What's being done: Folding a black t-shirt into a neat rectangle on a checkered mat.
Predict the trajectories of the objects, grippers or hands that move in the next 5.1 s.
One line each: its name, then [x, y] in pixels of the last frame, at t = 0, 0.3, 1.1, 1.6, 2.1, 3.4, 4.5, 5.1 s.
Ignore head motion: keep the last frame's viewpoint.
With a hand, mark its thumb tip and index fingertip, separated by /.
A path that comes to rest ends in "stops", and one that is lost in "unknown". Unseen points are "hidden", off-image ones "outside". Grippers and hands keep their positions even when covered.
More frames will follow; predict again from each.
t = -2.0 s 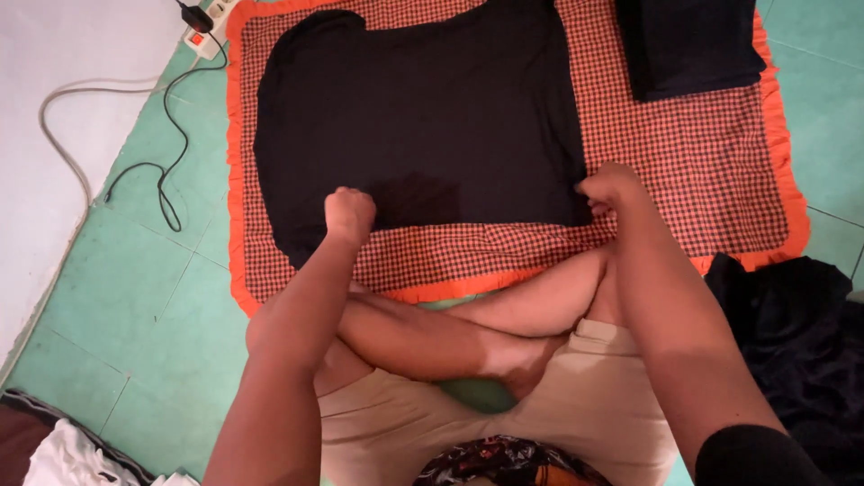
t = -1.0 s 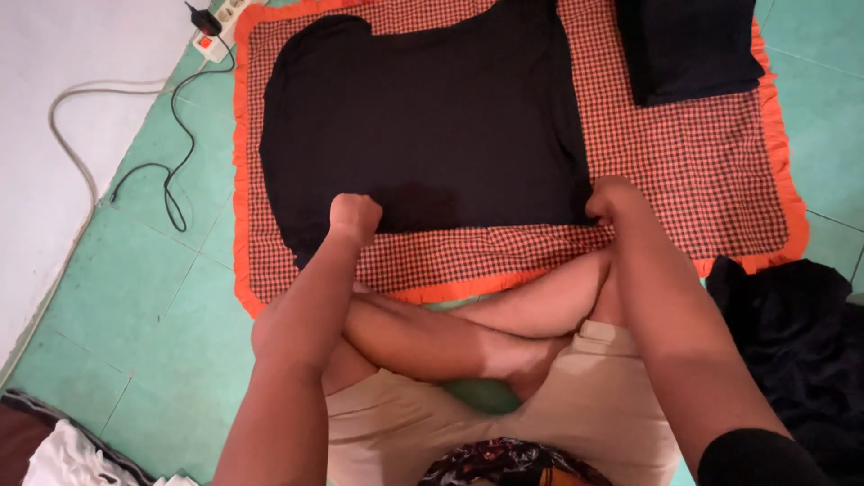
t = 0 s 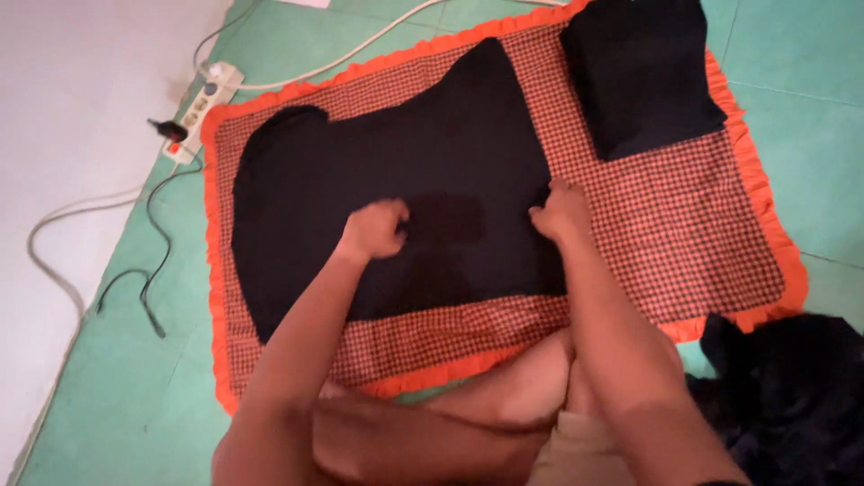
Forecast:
black t-shirt: [398, 205] [401, 207] [428, 184] [430, 185] [429, 184] [428, 186] [415, 185] [386, 213]
left hand: [402, 236]/[399, 220] [461, 100]/[448, 74] [463, 36]/[477, 27] [465, 38]/[480, 26] [452, 21]/[449, 22] [462, 31]/[468, 23] [495, 86]/[505, 72] [359, 326]/[356, 309]
right hand: [534, 210]/[556, 188] [528, 211]/[554, 198] [537, 203]/[544, 194] [530, 207]/[544, 198] [520, 197]/[542, 179] [509, 193]/[528, 155] [533, 210]/[554, 194] [537, 259]/[560, 247]

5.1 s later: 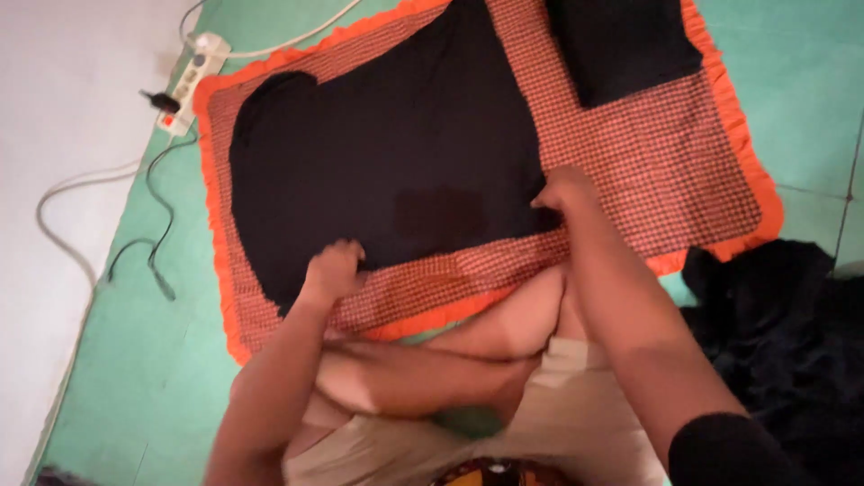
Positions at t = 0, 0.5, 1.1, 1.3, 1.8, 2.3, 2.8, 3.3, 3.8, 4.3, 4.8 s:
left hand: [365, 276]/[361, 260] [330, 265]/[330, 265] [354, 258]/[353, 259] [368, 264]/[365, 258] [366, 259]/[360, 253] [360, 268]/[347, 245] [342, 268]/[342, 272] [333, 266]/[330, 268] [333, 289]/[322, 294] [316, 283]/[309, 295] [344, 257]/[328, 249]
right hand: [531, 202]/[554, 191] [536, 220]/[558, 200] [533, 207]/[555, 195] [527, 200]/[535, 176] [536, 208]/[538, 185] [544, 210]/[545, 182] [552, 221]/[553, 195] [553, 222]/[553, 198] [565, 226]/[558, 208] [572, 223]/[567, 203] [523, 196]/[544, 167]

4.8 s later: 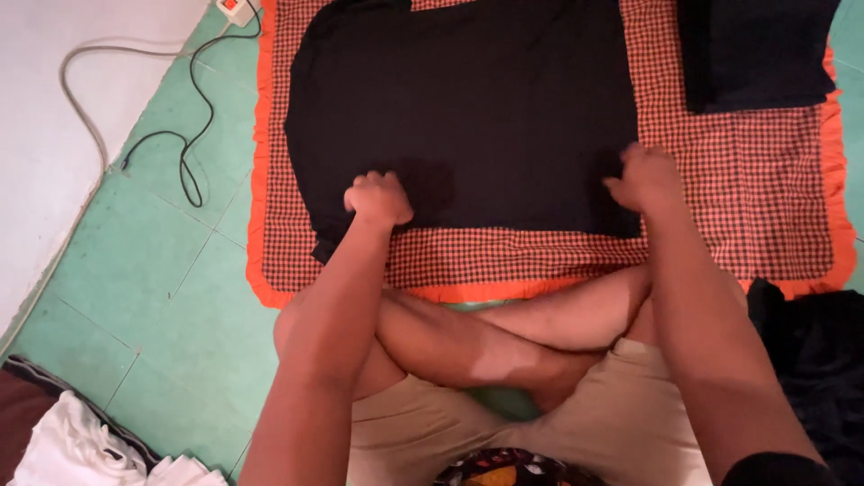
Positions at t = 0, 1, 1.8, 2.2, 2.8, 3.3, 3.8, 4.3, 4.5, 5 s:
left hand: [404, 202]/[387, 189] [311, 111]/[278, 102] [411, 90]/[402, 66] [475, 150]/[467, 103] [296, 167]/[292, 172] [296, 188]/[297, 198] [293, 201]/[294, 205] [317, 223]/[302, 222] [310, 215]/[299, 227] [316, 207]/[312, 217]
right hand: [604, 183]/[632, 158] [529, 205]/[565, 133] [530, 205]/[566, 134] [530, 203]/[565, 133] [531, 196]/[570, 133] [408, 239]/[395, 216] [381, 249]/[366, 240] [378, 251]/[358, 239] [368, 237]/[361, 228] [377, 238]/[369, 234]

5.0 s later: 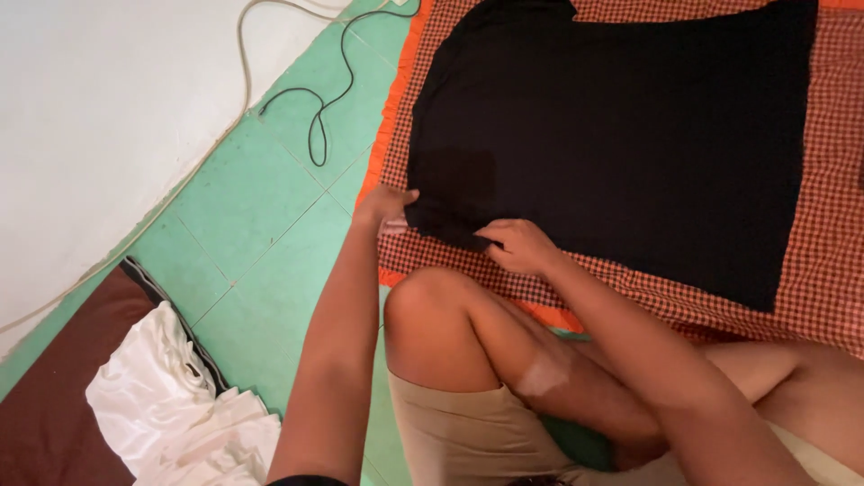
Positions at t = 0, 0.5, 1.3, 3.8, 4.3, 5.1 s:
left hand: [425, 198]/[416, 206] [405, 229]/[397, 233] [465, 138]/[436, 105] [576, 12]/outside [493, 31]/outside [590, 109]/[587, 63]
right hand: [484, 245]/[475, 238] [475, 269]/[469, 261] [644, 243]/[687, 176] unknown

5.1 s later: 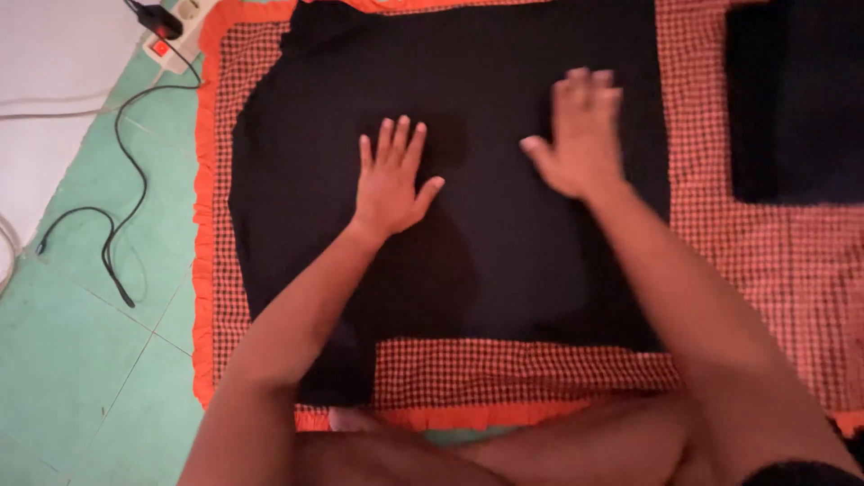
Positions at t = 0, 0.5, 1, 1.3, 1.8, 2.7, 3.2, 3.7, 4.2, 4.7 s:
black t-shirt: [456, 173] [456, 173] [456, 173] [456, 173] [452, 183] [452, 179] [457, 171] [452, 179] [450, 192] [453, 183]
left hand: [435, 179]/[414, 128] [329, 156]/[282, 121] [454, 327]/[451, 257] [451, 326]/[447, 289] [481, 355]/[478, 329] [365, 279]/[307, 258] [278, 251]/[237, 232] [263, 226]/[219, 218] [395, 316]/[369, 293] [379, 337]/[367, 317]
right hand: [530, 143]/[568, 87] [618, 178]/[669, 123] [609, 349]/[615, 246] [665, 307]/[678, 241] [596, 368]/[595, 346] [601, 334]/[602, 320] [598, 341]/[599, 314] [596, 348]/[605, 327] [608, 339]/[610, 335] [613, 334]/[614, 321]

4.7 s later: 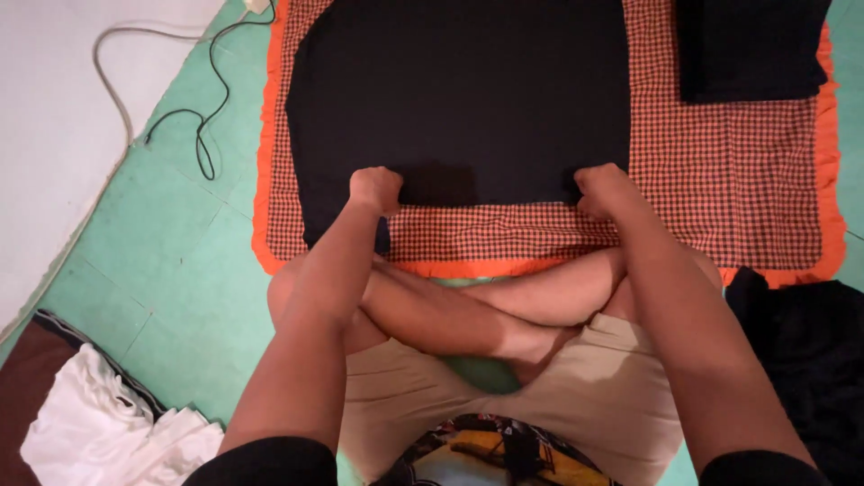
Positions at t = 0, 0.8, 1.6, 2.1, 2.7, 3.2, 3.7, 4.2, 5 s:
black t-shirt: [462, 92] [458, 79] [459, 69] [467, 57] [466, 54] [467, 57] [457, 60] [444, 48] [439, 52]
left hand: [397, 203]/[388, 190] [393, 181]/[382, 172] [311, 158]/[310, 155] [315, 111]/[325, 93] [318, 106]/[326, 83] [319, 107]/[327, 84] [325, 101]/[333, 84] [333, 93]/[327, 82] [309, 111]/[310, 102]
right hand: [584, 203]/[586, 195] [576, 185]/[584, 173] [608, 156]/[619, 142] [626, 88]/[631, 81] [636, 66]/[624, 70] [619, 77]/[605, 74] [488, 119]/[481, 97] [353, 90]/[331, 79] [358, 77]/[340, 46]

